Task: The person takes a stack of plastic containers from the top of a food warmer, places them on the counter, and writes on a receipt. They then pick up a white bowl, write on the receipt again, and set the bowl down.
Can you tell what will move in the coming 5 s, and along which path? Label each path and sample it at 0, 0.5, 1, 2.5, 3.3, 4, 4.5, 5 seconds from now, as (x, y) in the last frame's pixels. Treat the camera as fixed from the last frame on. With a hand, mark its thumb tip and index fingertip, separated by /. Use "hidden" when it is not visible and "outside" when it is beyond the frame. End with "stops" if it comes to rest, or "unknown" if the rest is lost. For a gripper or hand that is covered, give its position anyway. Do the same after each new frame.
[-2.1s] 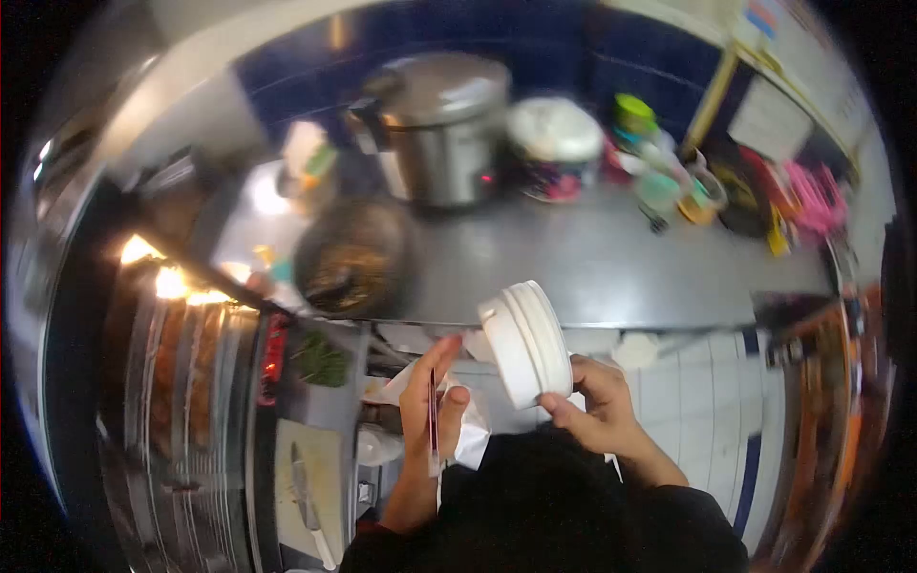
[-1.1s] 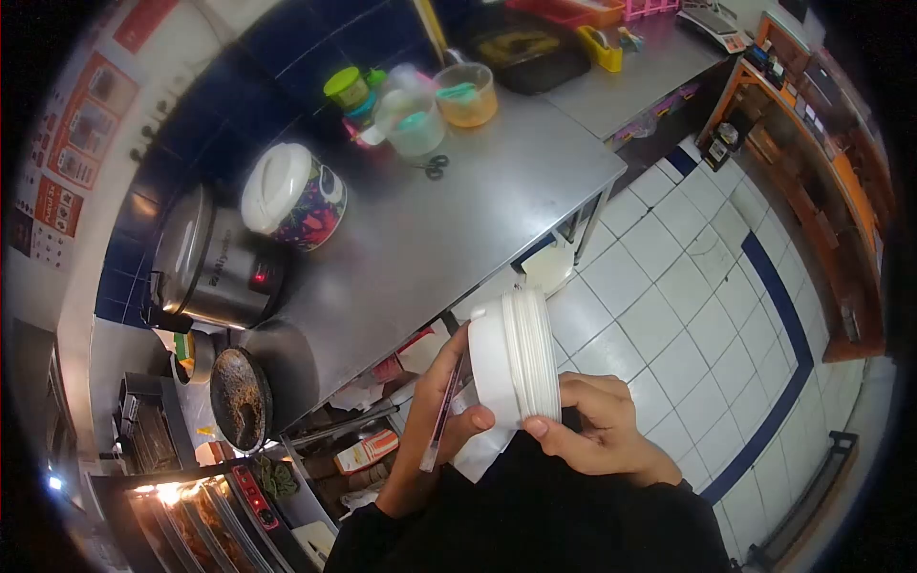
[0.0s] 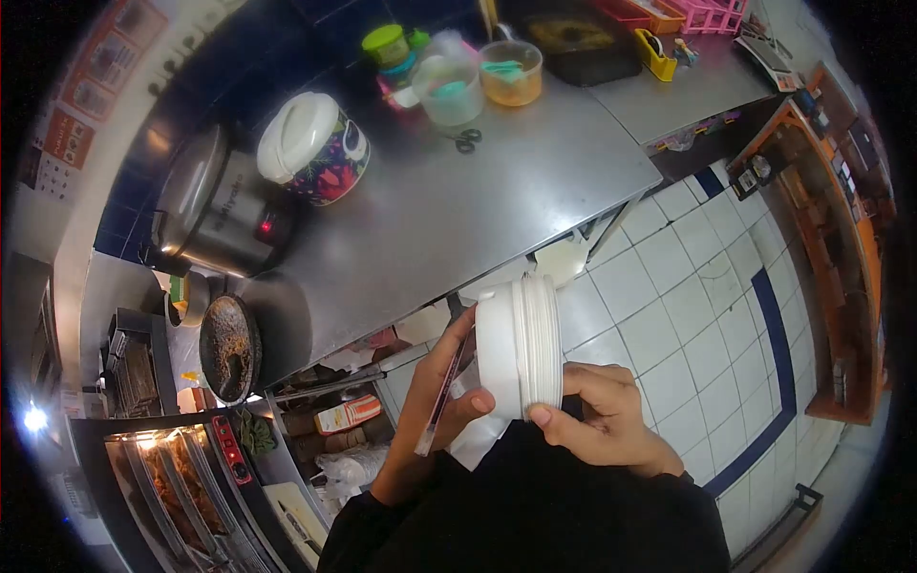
stack of white plastic bowls: (519, 348) (517, 356) (510, 365) (503, 364) (499, 369) (496, 369) (518, 194) (498, 180)
long white paper receipt: (477, 438) (478, 445) (471, 449) (466, 448) (464, 449) (462, 451) (446, 386) (404, 313)
dark red pen: (443, 397) (443, 406) (436, 413) (429, 411) (426, 412) (424, 414) (411, 394) (393, 382)
left hand: (493, 408)/(480, 308) (490, 418)/(480, 320) (481, 423)/(471, 328) (468, 423)/(464, 326) unknown
right hand: (533, 419)/(530, 397) (533, 425)/(524, 401) (526, 432)/(518, 415) (522, 429)/(509, 414) (516, 435)/(504, 419) (512, 433)/(500, 418) (503, 228)/(505, 220) (398, 288)/(398, 299)

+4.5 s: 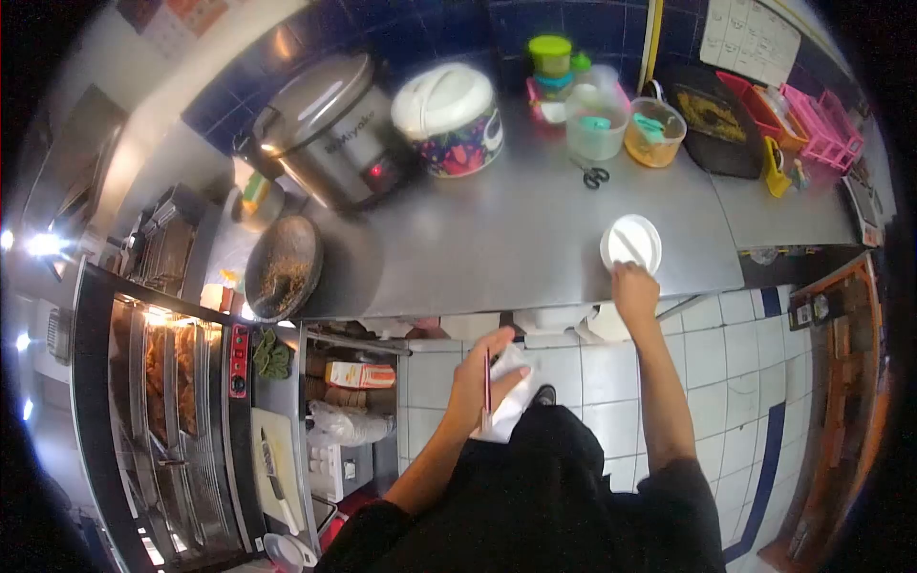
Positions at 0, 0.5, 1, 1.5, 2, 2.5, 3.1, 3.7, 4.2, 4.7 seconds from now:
stack of white plastic bowls: (630, 245) (618, 225) stops
long white paper receipt: (509, 393) (498, 309) (522, 250) (521, 241) stops
dark red pen: (487, 388) (475, 371) (466, 320) (392, 217) (483, 245) (500, 253) stops
left hand: (527, 368)/(505, 331) (511, 345)/(475, 308) (484, 308)/(465, 289) (407, 195)/(421, 196) (505, 224)/(502, 220) (520, 240)/(515, 238) stops
right hand: (617, 271)/(621, 265) (517, 285)/(509, 295) (529, 246)/(536, 238) (512, 251)/(524, 238) (514, 249)/(530, 226) (525, 251)/(533, 230) stops

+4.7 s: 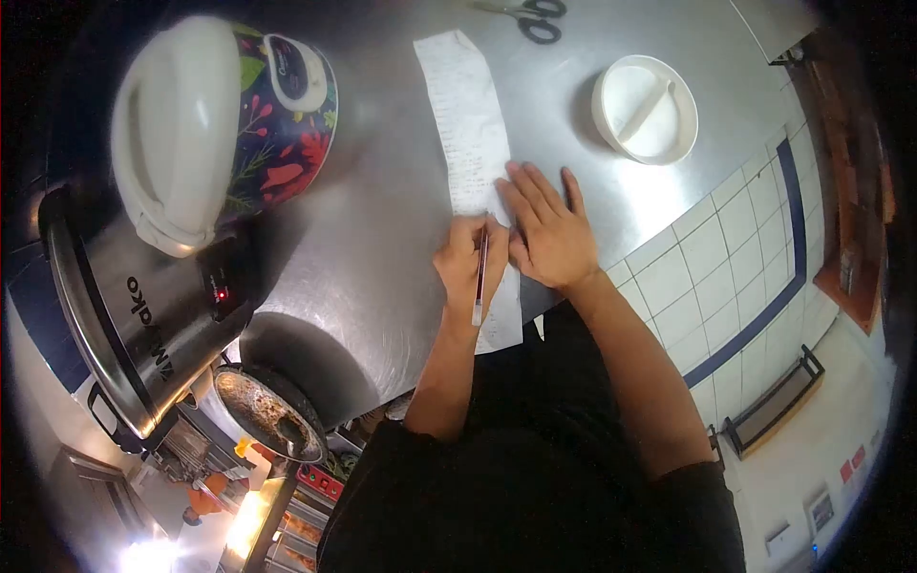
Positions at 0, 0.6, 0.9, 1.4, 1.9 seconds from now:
stack of white plastic bowls: (645, 110) (645, 110) (645, 110) (639, 112) outside
long white paper receipt: (479, 189) (479, 189) (479, 189) (490, 205) (416, 411)
dark red pen: (480, 271) (468, 279) (524, 358) (547, 359) (499, 479)
left hand: (492, 222)/(483, 225) (487, 225)/(477, 225) (538, 336)/(504, 307) (522, 356)/(517, 342) (485, 484)/(476, 475)
right hand: (520, 230)/(508, 182) (519, 231)/(509, 183) (515, 237)/(508, 188) (626, 159)/(624, 124) outside

